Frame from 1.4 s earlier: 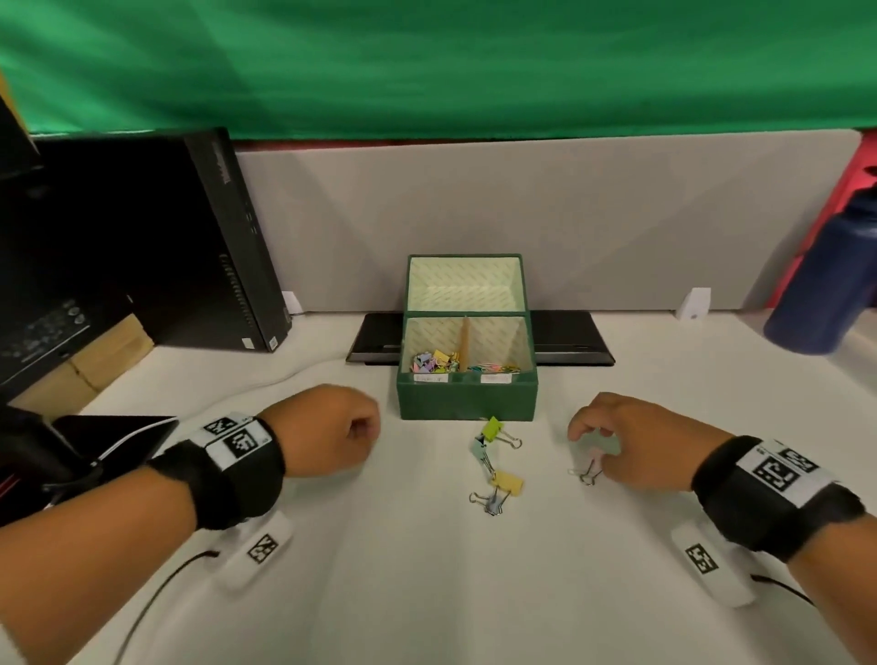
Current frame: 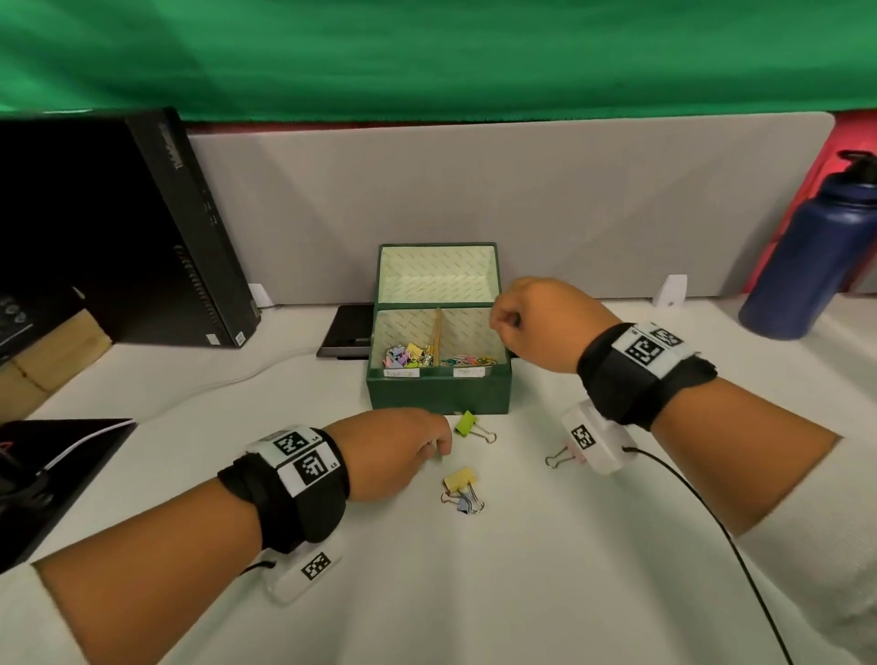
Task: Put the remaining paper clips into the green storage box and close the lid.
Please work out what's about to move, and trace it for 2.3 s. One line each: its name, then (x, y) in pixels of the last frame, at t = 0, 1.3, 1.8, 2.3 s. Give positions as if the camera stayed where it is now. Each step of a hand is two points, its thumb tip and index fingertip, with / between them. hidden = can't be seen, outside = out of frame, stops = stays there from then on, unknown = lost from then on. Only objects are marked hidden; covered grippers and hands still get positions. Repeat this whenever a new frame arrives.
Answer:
lime green binder clip: (466, 424) (464, 426) (503, 466) (411, 339)
blue binder clip: (465, 503) (465, 503) (421, 526) hidden
left hand: (429, 447)/(447, 450) (431, 410)/(456, 399) (424, 527)/(428, 525) (373, 318)/(383, 311)
right hand: (497, 317)/(493, 331) (470, 417)/(466, 415) (503, 477)/(492, 465) (423, 305)/(433, 290)

